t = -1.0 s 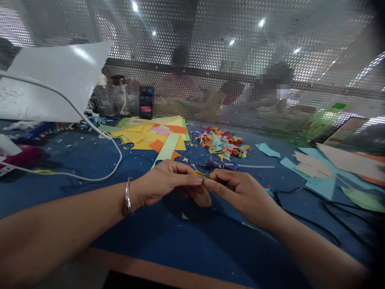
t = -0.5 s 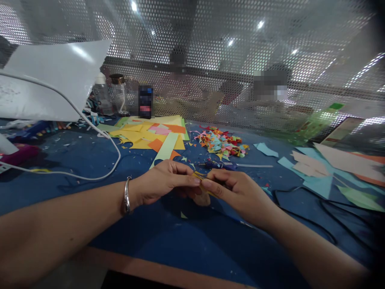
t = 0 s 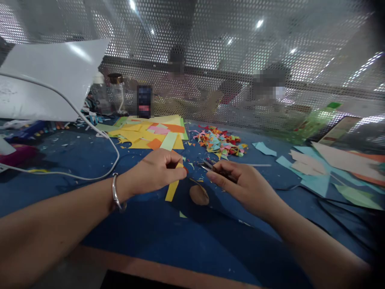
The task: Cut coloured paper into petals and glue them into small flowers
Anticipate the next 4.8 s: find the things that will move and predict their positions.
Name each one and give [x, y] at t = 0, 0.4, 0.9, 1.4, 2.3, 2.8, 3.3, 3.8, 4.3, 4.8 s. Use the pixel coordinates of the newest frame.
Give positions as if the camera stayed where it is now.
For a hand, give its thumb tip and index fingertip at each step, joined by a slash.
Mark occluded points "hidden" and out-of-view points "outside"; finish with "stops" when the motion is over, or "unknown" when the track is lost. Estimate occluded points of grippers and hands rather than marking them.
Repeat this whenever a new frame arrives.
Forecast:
thread snips with dark red handles: [218, 172] [219, 181] [222, 182] [218, 185] hidden hidden hidden hidden hidden hidden
yellow paper strip: [173, 188] [174, 186] [175, 183] stops
small yellow paper petal: hidden hidden hidden [192, 166] [202, 169] [203, 172] [204, 175] [206, 178] [207, 174] hidden
left hand: [186, 174]/[173, 180] [191, 179]/[192, 182] [208, 190]/[204, 192] [199, 163]/[196, 161] [210, 174]/[200, 175] [208, 180]/[203, 181] [210, 183]/[203, 184] [213, 186]/[204, 185] [209, 183]/[203, 185] [210, 182]/[202, 187]
right hand: [206, 174]/[218, 185] [212, 183]/[224, 190] [215, 183]/[226, 189] [215, 184]/[224, 189] [207, 186]/[198, 190] [206, 178]/[203, 179] [206, 176]/[208, 176] [209, 173]/[210, 170] [209, 169]/[206, 171] [206, 173]/[208, 182]

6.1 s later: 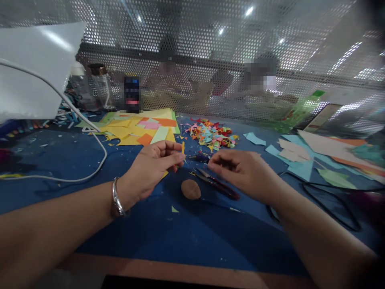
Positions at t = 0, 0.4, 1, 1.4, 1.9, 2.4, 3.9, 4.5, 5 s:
small yellow paper petal: [183, 149] [186, 151] [182, 146] [180, 146] [188, 160] [195, 170] [190, 182] stops
thin blue craft tool: [222, 206] [208, 202] [208, 199] [203, 199] [202, 177] [204, 171] [204, 178] [200, 180] [199, 178]
left hand: [189, 156]/[183, 152] [192, 159]/[185, 155] [187, 154]/[182, 151] [186, 154]/[181, 150] [191, 169]/[190, 163] [200, 175]/[197, 168] [200, 175]/[199, 175] [193, 177]/[194, 166] [196, 173]/[192, 165]
right hand: [209, 168]/[213, 175] [217, 202]/[219, 206] [224, 209]/[224, 209] [225, 208]/[223, 208] [217, 184]/[216, 184] [215, 177]/[216, 176] [212, 184]/[210, 187] [207, 182]/[209, 191] [208, 185]/[210, 195]

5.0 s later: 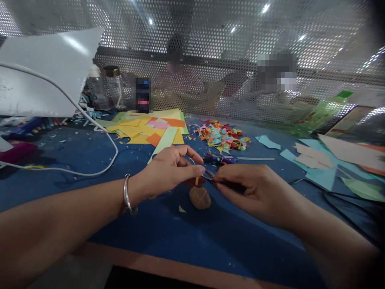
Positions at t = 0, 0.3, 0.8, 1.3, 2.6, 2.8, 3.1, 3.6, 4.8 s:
small yellow paper petal: [197, 180] [195, 180] hidden hidden hidden hidden [191, 159] [190, 157] [190, 156]
thin blue craft tool: [209, 178] [208, 179] [209, 179] [209, 181] [210, 168] [210, 168] [210, 169] [210, 168] [213, 162]
left hand: [206, 173]/[202, 166] [202, 172]/[200, 167] [202, 176]/[201, 172] [201, 181]/[202, 176] [194, 159]/[192, 151] [193, 159]/[191, 150] [190, 159]/[190, 152] [190, 158]/[187, 151] [190, 157]/[192, 153]
right hand: [217, 186]/[219, 196] [215, 185]/[215, 192] [214, 184]/[215, 191] [214, 187]/[220, 197] [220, 176]/[224, 186] [219, 176]/[224, 186] [219, 176]/[225, 186] [220, 177]/[224, 186] [224, 167]/[226, 174]

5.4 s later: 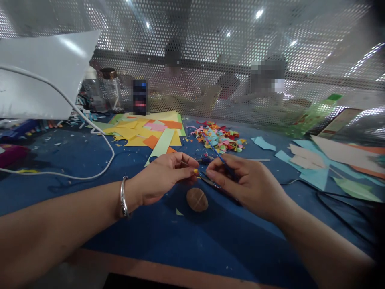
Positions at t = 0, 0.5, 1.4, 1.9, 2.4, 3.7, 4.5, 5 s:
small yellow paper petal: [196, 172] [202, 178] [199, 178] [199, 177] [199, 178] [198, 171] [199, 174] [200, 177]
thin blue craft tool: [221, 161] [217, 162] [220, 156] [219, 157] [218, 160] [218, 152] [217, 156] [215, 162]
left hand: [197, 171]/[197, 168] [204, 177]/[198, 170] [200, 178]/[200, 168] [203, 181]/[200, 173] [204, 182]/[200, 172] [203, 174]/[200, 170] [206, 178]/[197, 177] [213, 183]/[199, 183]
right hand: [208, 173]/[210, 179] [206, 177]/[203, 180] [210, 174]/[210, 178] [210, 176]/[210, 181] [208, 176]/[208, 182] [213, 165]/[211, 181] [211, 167]/[223, 187] [207, 178]/[201, 179]

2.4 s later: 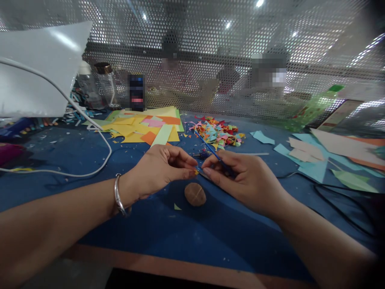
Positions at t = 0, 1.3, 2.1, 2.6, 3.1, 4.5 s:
thin blue craft tool: [215, 154] [217, 145] [216, 150] [213, 155] [211, 163] [220, 156]
left hand: [200, 176]/[197, 167] [200, 169]/[196, 164] [203, 173]/[194, 171] [209, 178]/[196, 178] [201, 185]/[194, 184] [206, 175]/[192, 178]
right hand: [205, 171]/[205, 176] [209, 160]/[207, 176] [208, 162]/[219, 182] [204, 172]/[198, 173] [204, 176]/[198, 180] [205, 172]/[202, 174]

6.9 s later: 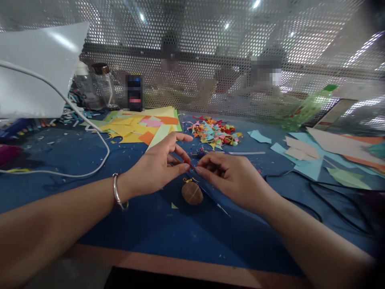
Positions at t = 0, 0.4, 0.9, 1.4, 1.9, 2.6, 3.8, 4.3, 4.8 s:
left hand: [191, 167]/[191, 143] [192, 170]/[193, 144] [195, 167]/[189, 141] [195, 171]/[192, 142] [194, 171]/[193, 142] [193, 170]/[190, 139] [193, 171]/[193, 144] [194, 174]/[194, 148] [195, 178]/[194, 146]

